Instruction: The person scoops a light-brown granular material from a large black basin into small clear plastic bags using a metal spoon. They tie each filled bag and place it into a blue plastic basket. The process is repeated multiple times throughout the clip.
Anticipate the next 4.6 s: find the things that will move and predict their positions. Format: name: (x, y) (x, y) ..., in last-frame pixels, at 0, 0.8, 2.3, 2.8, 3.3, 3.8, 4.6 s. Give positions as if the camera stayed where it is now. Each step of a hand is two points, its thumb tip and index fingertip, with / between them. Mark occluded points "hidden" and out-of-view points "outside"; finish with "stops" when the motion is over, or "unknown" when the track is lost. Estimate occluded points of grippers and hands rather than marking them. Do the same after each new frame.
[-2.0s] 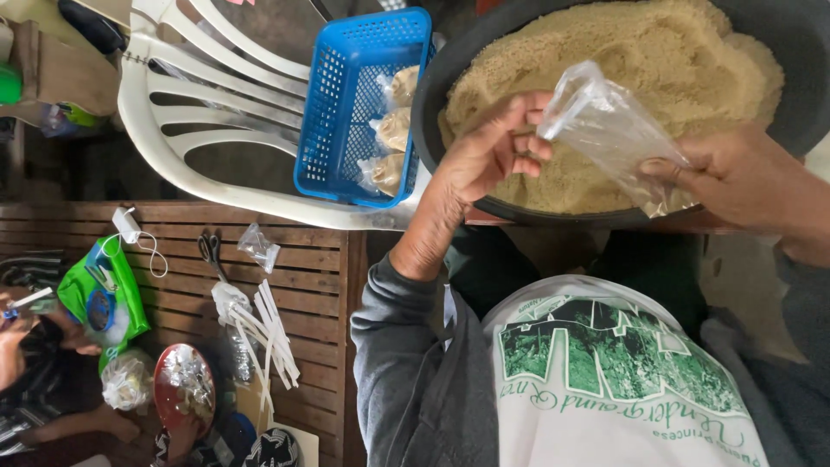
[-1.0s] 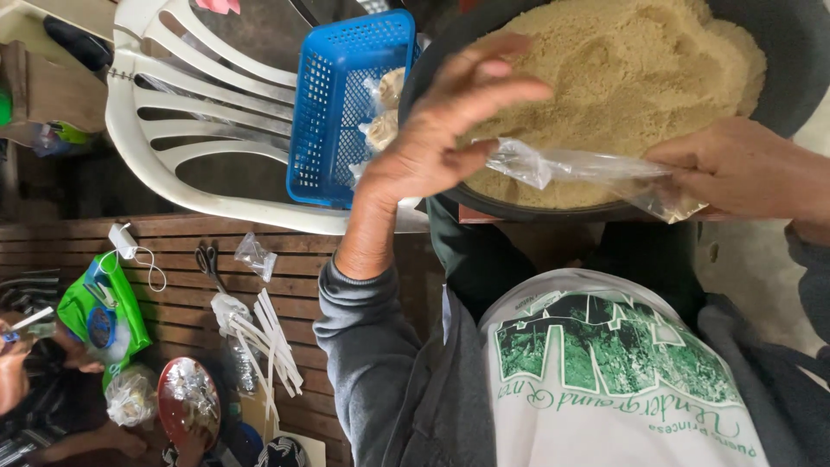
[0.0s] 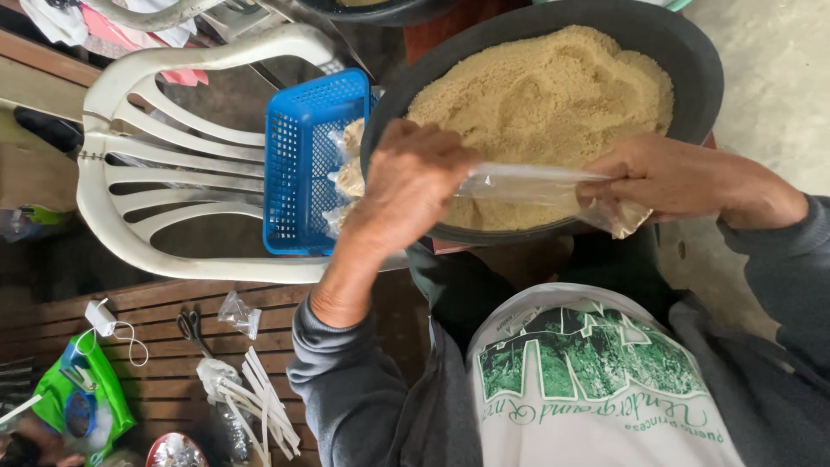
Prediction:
clear plastic bag of brown granules: (558, 192) (546, 154) (525, 149) (502, 123) (519, 117) (501, 127) (494, 118)
left hand: (447, 165)/(471, 165) (508, 136)/(467, 104) (424, 81)/(418, 80) (556, 125)/(586, 109) (524, 134)/(532, 88) (526, 109)/(570, 120) (510, 91)/(550, 94)
right hand: (593, 191)/(599, 221) (577, 178)/(606, 212) (575, 182)/(595, 207) (539, 173)/(522, 168) (541, 129)/(532, 150) (512, 184)/(487, 166) (496, 176)/(485, 154)

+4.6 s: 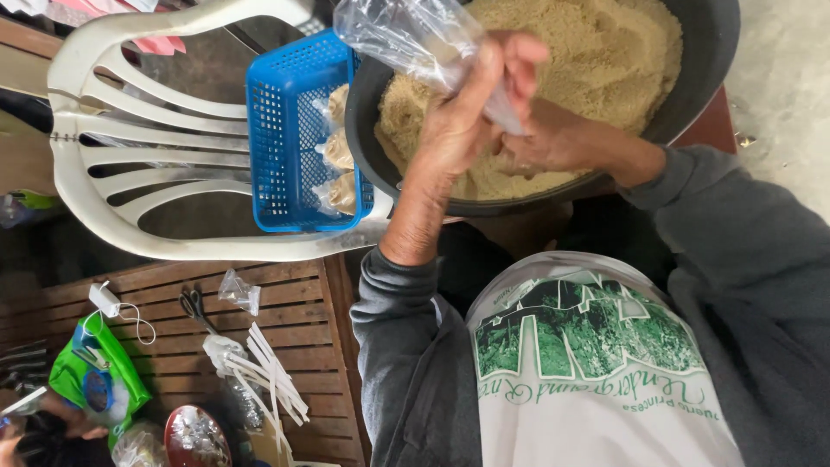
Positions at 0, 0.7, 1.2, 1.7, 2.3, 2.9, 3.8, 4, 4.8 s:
clear plastic bag of brown granules: (480, 84) (475, 92) (493, 119) (494, 96) (496, 156) (541, 103) (502, 156) (493, 169) (528, 161)
left hand: (493, 53)/(539, 54) (488, 71)/(523, 28) (440, 22)/(506, 36) (381, 38)/(446, 51) (446, 89)/(441, 66) (494, 137)/(507, 156) (494, 129)/(496, 106) (522, 156)/(520, 116) (524, 154)/(512, 147)
right hand: (486, 147)/(473, 124) (514, 145)/(512, 151) (507, 145)/(494, 150) (512, 116)/(499, 119) (486, 131)/(476, 135) (537, 76)/(531, 87) (523, 163)/(508, 169) (529, 168)/(507, 162) (532, 128)/(529, 122)

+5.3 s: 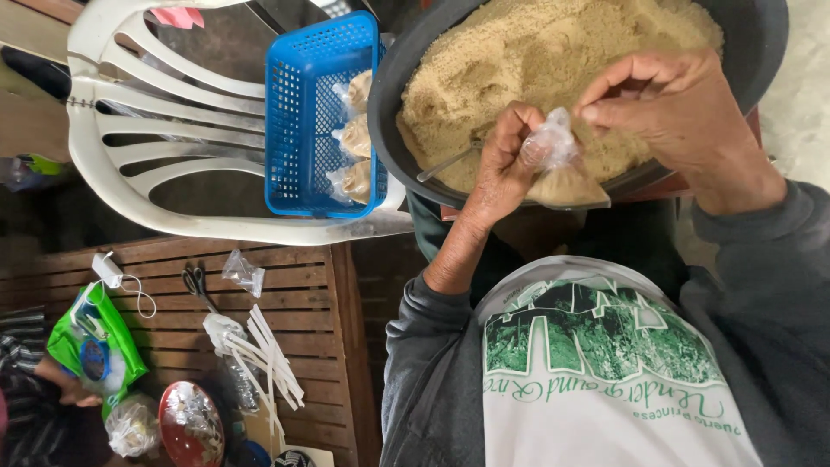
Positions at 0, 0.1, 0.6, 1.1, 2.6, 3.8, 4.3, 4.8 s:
clear plastic bag of brown granules: (562, 166) (559, 175) (567, 189) (575, 163) (565, 143) (562, 147) (561, 159) (542, 131)
left hand: (547, 141)/(541, 136) (549, 141)/(544, 137) (564, 158)/(561, 143) (576, 205)/(558, 119) (549, 175)/(536, 175) (556, 161)/(549, 156) (525, 134)/(544, 94) (541, 151)/(541, 136)
right hand: (580, 107)/(577, 108) (581, 108)/(572, 107) (575, 124)/(571, 117) (610, 94)/(601, 91) (574, 191)/(574, 171) (569, 163)/(587, 161) (566, 171)/(580, 166) (567, 166)/(571, 156)

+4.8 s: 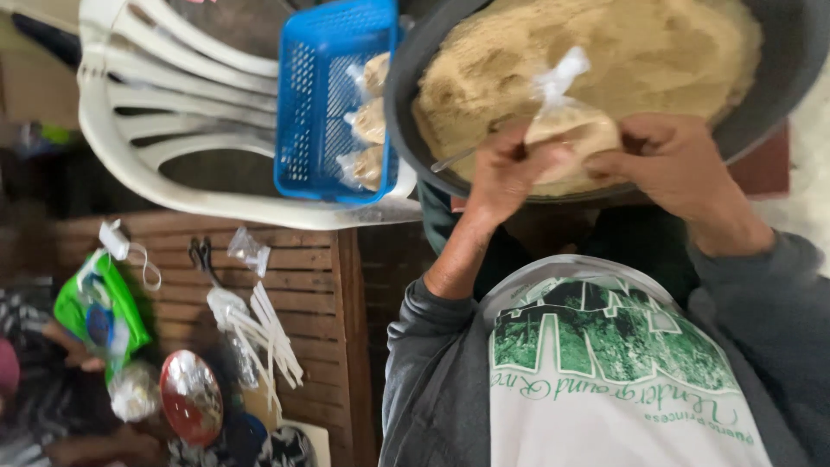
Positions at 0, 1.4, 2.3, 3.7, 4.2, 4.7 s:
clear plastic bag of brown granules: (568, 130) (374, 63) (396, 66) hidden hidden hidden
left hand: (566, 150)/(567, 135) (368, 61)/(366, 68) (396, 75)/(388, 52) (543, 141)/(531, 134) (542, 141)/(536, 133) (532, 115)/(538, 109)
right hand: (590, 167)/(596, 157) (627, 120)/(616, 107) (597, 117)/(591, 105) unknown

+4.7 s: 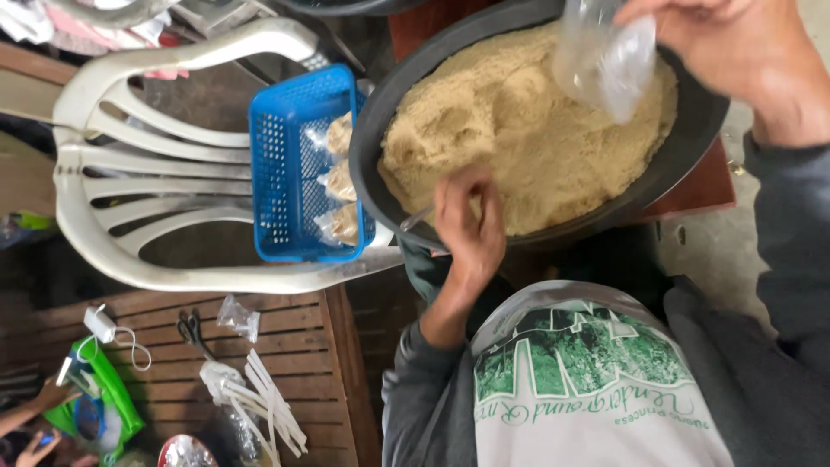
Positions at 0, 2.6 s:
clear plastic bag: (604, 54) (598, 82)
left hand: (487, 181)/(491, 176) (577, 127)/(551, 95)
right hand: (636, 34)/(612, 35) (615, 67)/(631, 78)

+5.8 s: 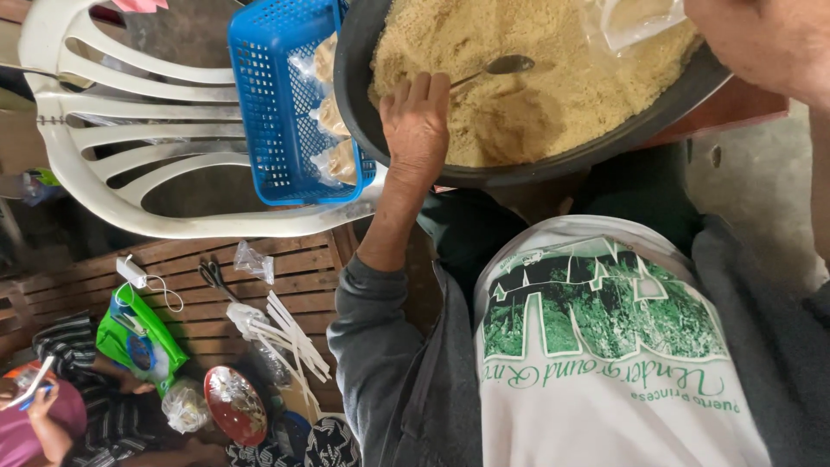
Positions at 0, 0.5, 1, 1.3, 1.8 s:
clear plastic bag: hidden hidden (639, 35) (627, 21) (579, 41)
metal spoon: (482, 73) (490, 104) (486, 73) (476, 77) (456, 53)
left hand: (424, 100)/(438, 94) (458, 107)/(473, 103) (458, 51)/(466, 52) (420, 46)/(430, 56) (370, 30)/(388, 39)

